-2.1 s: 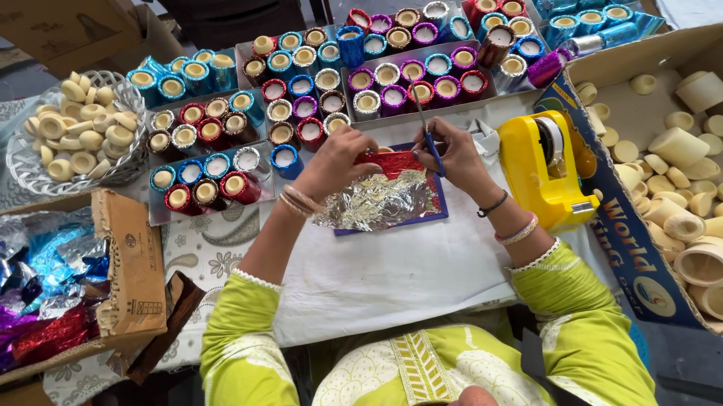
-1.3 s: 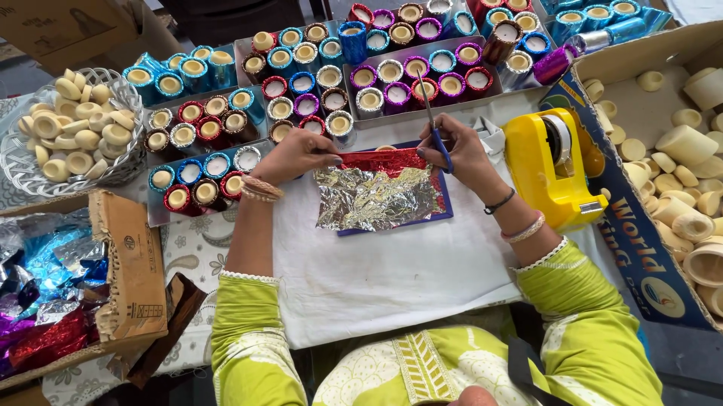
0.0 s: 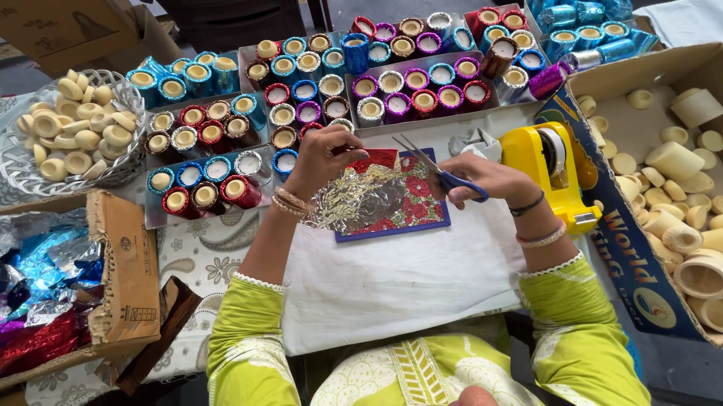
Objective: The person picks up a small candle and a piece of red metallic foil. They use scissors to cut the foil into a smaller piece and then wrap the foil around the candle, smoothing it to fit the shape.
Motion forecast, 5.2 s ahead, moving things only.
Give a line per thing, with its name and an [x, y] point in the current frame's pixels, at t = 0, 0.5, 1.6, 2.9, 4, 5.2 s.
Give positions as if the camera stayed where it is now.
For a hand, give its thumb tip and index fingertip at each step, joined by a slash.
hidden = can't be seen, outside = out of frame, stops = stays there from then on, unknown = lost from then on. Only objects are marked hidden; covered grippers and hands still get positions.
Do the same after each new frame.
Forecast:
blue-handled scissors: [441, 173] [439, 185] [432, 190] [426, 196] stops
red and silver foil sheet: [356, 194] [348, 196] [354, 212] [368, 217] [374, 217] [373, 212]
left hand: [367, 156]/[362, 148] [360, 161]/[354, 152] [373, 179]/[371, 169] [387, 186]/[384, 179] [381, 189]/[376, 179] [377, 197]/[374, 174]
right hand: [451, 204]/[441, 195] [453, 208]/[444, 211] [446, 222]/[433, 201] [434, 227]/[436, 216] [433, 226]/[441, 217] [432, 223]/[429, 213]

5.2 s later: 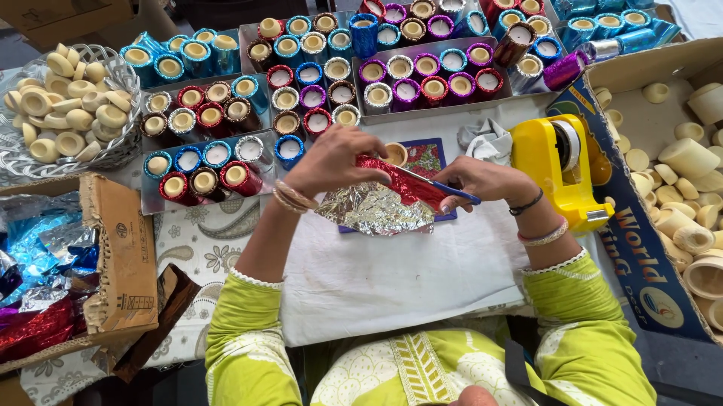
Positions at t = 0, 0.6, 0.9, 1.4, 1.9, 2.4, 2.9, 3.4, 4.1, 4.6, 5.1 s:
blue-handled scissors: [435, 185] [432, 187] [432, 187] [429, 188] [432, 184] [433, 184] [437, 176] [434, 180] [455, 133] [440, 136] [445, 133]
red and silver foil sheet: [381, 200] [383, 200] [383, 201] [389, 206] [396, 203] [400, 207] [397, 205] [401, 210] [411, 201] [399, 181] [429, 173]
narrow red foil strip: hidden hidden hidden hidden hidden hidden hidden hidden [389, 150] [361, 123] [173, 183]
left hand: [386, 185]/[383, 161] [383, 175]/[379, 162] [386, 177]/[382, 166] [396, 184]/[394, 171] [400, 179]/[400, 135] [410, 185]/[414, 128] [404, 178]/[406, 112] [411, 185]/[412, 116] [408, 169]/[407, 130] [375, 117]/[371, 114] [147, 212]/[156, 196]
right hand: [441, 213]/[438, 203] [444, 217]/[447, 210] [442, 214]/[445, 208] [439, 219]/[442, 205] [442, 212]/[440, 203] [442, 210]/[446, 208] [444, 207]/[454, 202] [443, 208]/[446, 206] [439, 160]/[435, 141] [427, 177]/[422, 146] [427, 162]/[427, 138]

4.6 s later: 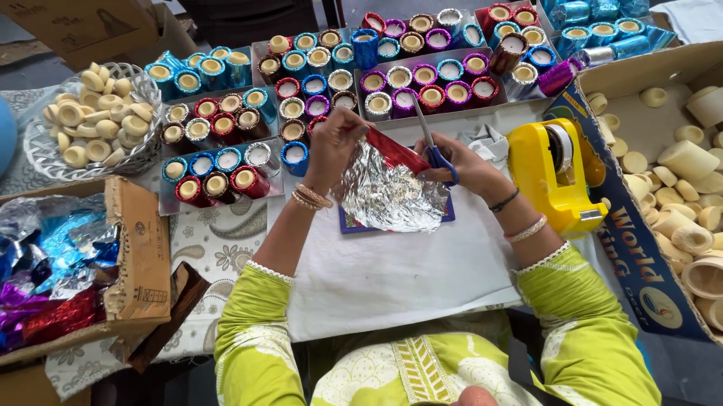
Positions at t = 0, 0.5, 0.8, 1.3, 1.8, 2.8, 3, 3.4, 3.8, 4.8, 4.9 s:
blue-handled scissors: [430, 142] [444, 143] [445, 141] [440, 108] [446, 108] [459, 134] [463, 140] [454, 167] [456, 196] stops
red and silver foil sheet: [392, 186] [422, 179] [425, 170] [436, 166] [434, 167] [445, 143] [402, 147] [390, 143] [393, 172] [404, 164] [403, 165]
narrow red foil strip: [355, 131] [176, 186] [109, 241] [116, 253] [107, 242] [99, 266] stops
left hand: [369, 126]/[365, 123] [156, 214]/[164, 200] [123, 251]/[131, 274] [123, 250]/[115, 268] [100, 245]/[114, 263] [423, 195]/[419, 142] [379, 143]/[378, 136] [368, 146]/[361, 127] [376, 166]/[373, 142] [362, 145]/[362, 138] [361, 143]/[360, 140]
right hand: [419, 182]/[414, 153] [420, 168]/[420, 146] [423, 166]/[422, 139] [438, 139]/[427, 138] [421, 159]/[425, 122] [434, 144]/[445, 109] [435, 147]/[444, 126] [447, 190]/[463, 156] [453, 203]/[448, 161] [445, 128]/[449, 137] [449, 126]/[447, 134]

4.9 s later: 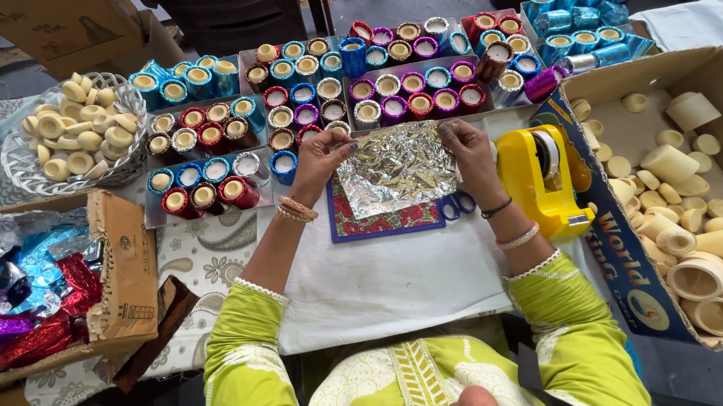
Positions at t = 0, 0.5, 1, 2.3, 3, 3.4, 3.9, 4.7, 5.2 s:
red and silver foil sheet: [396, 169] [393, 171] [392, 170] [395, 182] [393, 211] [389, 201] [392, 206] [364, 145] [373, 146]
left hand: [353, 148]/[353, 145] [348, 148]/[351, 140] [341, 146]/[345, 140] [346, 163]/[344, 162] [393, 185]/[391, 168] [380, 178]/[382, 163] [382, 181]/[384, 164] [335, 133]/[327, 114] [342, 137]/[337, 133]
right hand: [442, 130]/[440, 138] [441, 131]/[434, 126] [446, 130]/[439, 124] [436, 140]/[439, 134] [419, 162]/[420, 155] [437, 140]/[434, 132] [435, 140]/[441, 126] [415, 155]/[413, 142] [407, 162]/[418, 133]

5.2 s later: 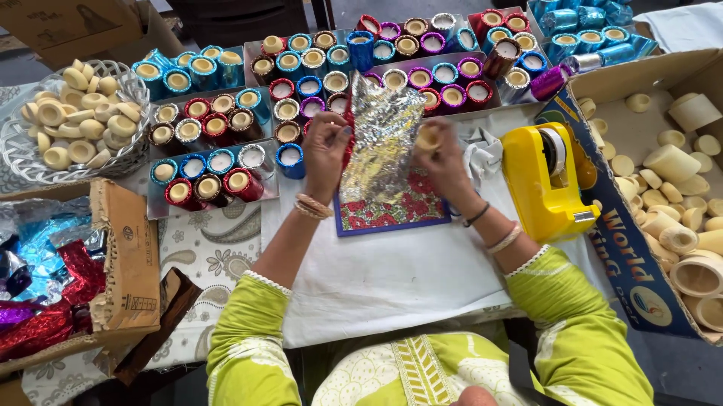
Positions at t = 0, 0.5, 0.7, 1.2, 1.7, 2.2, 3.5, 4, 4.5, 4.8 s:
red and silver foil sheet: [381, 138] [393, 190] [393, 189] [394, 188] stops
small cream candle: [428, 140] [393, 161] [388, 166] [382, 169] [390, 171] [393, 170] [396, 171] [393, 173] [396, 170] [397, 169]
left hand: [350, 128]/[346, 124] [374, 159]/[371, 148] [371, 160]/[367, 151] [370, 163]/[372, 152] [385, 184]/[385, 160] [388, 181]/[385, 159] [390, 185]/[383, 172] [391, 173]/[385, 164] [391, 175]/[388, 171] [392, 177]/[388, 171]
right hand: [415, 155]/[426, 126] [389, 178]/[400, 144] [386, 185]/[390, 155] [385, 185]/[381, 157] [414, 149]/[415, 136] [408, 152]/[413, 116] [412, 184]/[413, 171] [412, 183]/[413, 173] [417, 181]/[432, 169] [403, 223]/[401, 201]

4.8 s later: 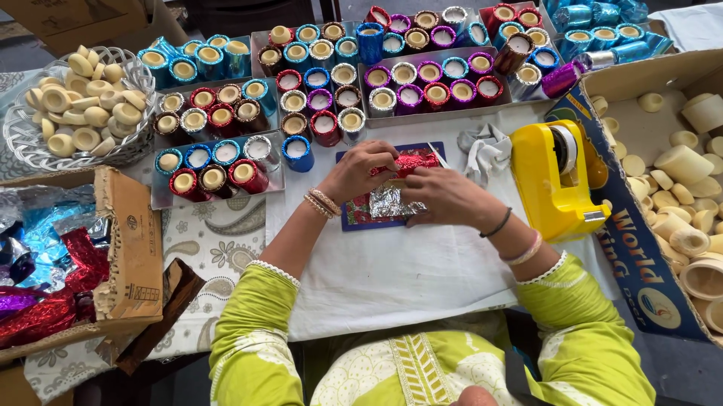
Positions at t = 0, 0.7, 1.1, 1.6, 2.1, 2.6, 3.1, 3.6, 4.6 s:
red and silver foil sheet: [401, 184] [404, 170] [397, 171] [401, 168] [403, 167] [403, 168] [407, 165] [397, 169] [413, 159]
left hand: [395, 174]/[392, 169] [395, 174]/[390, 170] [399, 184]/[395, 166] [393, 166]/[384, 162] [393, 162]/[386, 157] [391, 161]/[403, 156] [390, 161]/[402, 155] [388, 158]/[399, 152] [398, 182]/[402, 159]
right hand: [406, 222]/[404, 199] [413, 203]/[414, 186] [415, 168]/[417, 159] [417, 160]/[412, 150] [416, 155]/[416, 150] [415, 152]/[414, 147] [425, 146]/[423, 139] [403, 178]/[402, 156] [413, 170]/[415, 144]

